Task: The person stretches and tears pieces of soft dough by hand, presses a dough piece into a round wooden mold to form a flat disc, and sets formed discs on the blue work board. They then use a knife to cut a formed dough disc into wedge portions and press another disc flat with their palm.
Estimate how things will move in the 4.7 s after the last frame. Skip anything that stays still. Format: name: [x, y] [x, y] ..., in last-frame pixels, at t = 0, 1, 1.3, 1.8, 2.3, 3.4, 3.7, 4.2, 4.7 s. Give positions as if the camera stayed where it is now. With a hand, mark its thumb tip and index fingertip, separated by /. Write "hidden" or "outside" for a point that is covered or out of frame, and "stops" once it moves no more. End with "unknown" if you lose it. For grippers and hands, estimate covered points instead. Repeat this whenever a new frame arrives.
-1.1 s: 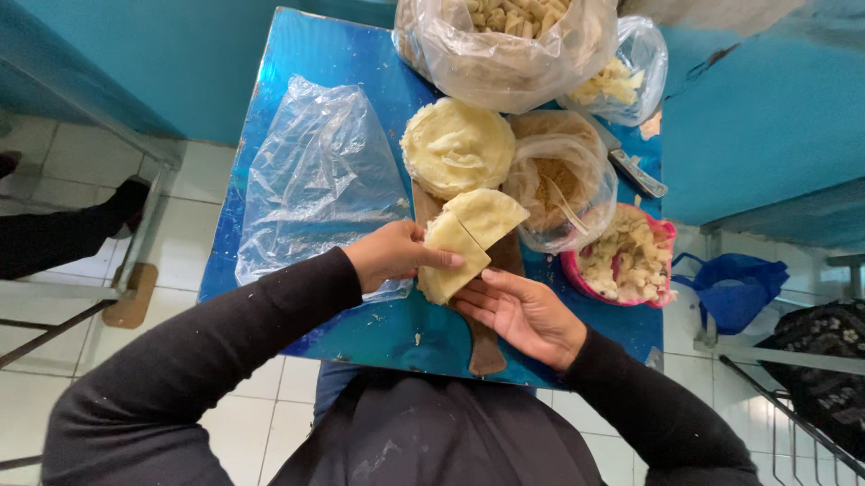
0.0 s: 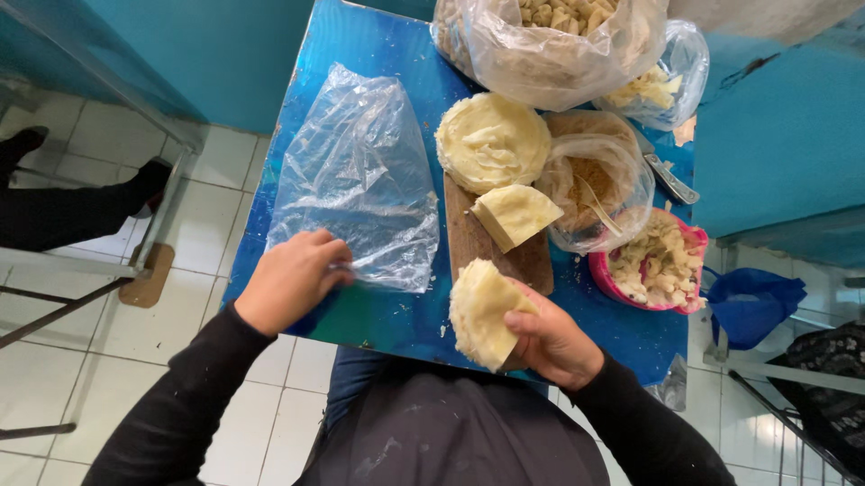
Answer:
quarter wedge of layered dough: [487, 313] [394, 173] [392, 167] [412, 167] stops
quarter wedge of layered dough: [516, 215] [516, 215] [516, 215] [516, 215] [515, 206] [454, 249] [383, 239] [357, 233] [319, 207]
clear plastic bag: [358, 182] [366, 185] [377, 182] [389, 192] [390, 193] [385, 185] [395, 196] [391, 193] [385, 190]
left hand: [354, 280]/[349, 259] [448, 253]/[451, 229] [455, 256]/[446, 226] [420, 223]/[421, 212] [434, 217]/[417, 171] [415, 261]/[418, 237] [411, 279]/[418, 259] [416, 303]/[421, 293] [399, 299]/[423, 277]
right hand: [510, 317]/[477, 282] [408, 193]/[403, 166] [405, 190]/[401, 168] [544, 246]/[536, 232] [514, 212]/[517, 211] [459, 275]/[462, 219] [394, 247]/[386, 225] [375, 236]/[387, 221] [526, 235]/[521, 225]

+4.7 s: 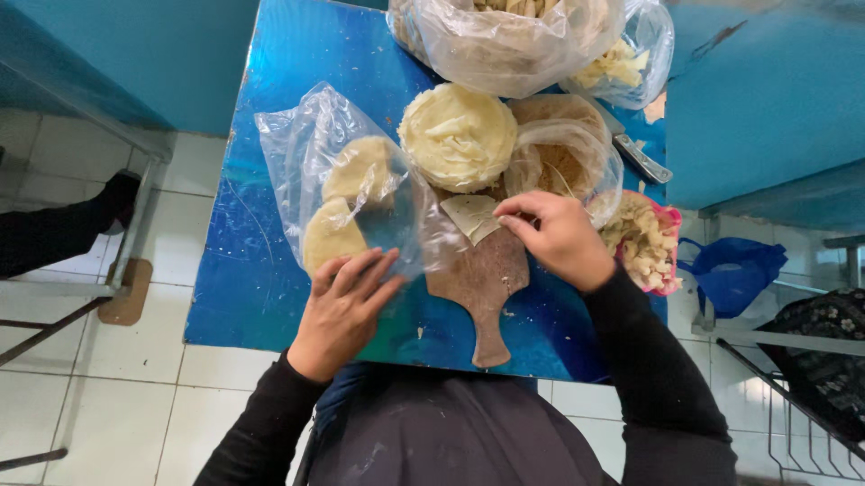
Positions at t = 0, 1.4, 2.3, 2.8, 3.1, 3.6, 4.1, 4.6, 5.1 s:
round stack of dough sheets: [458, 136] [458, 136] [458, 136] [454, 133] [453, 123] [477, 118] [495, 207] [472, 221] [474, 227]
thin triangular dough sheet: [472, 216] [486, 234] hidden hidden hidden hidden hidden hidden hidden
left hand: [378, 299]/[400, 275] [466, 160]/[468, 155] [395, 142]/[377, 118] [460, 183]/[463, 163] [454, 157]/[456, 140] [438, 131]/[446, 94] [468, 180]/[484, 170] [443, 262]/[467, 245] [476, 283]/[484, 236]
right hand: [501, 224]/[496, 215] [500, 232]/[497, 223] [546, 187]/[543, 170] [563, 187]/[566, 165] [554, 181]/[555, 162] [507, 182]/[547, 108] [530, 208]/[509, 169] [508, 220]/[497, 208] [534, 260]/[510, 244]

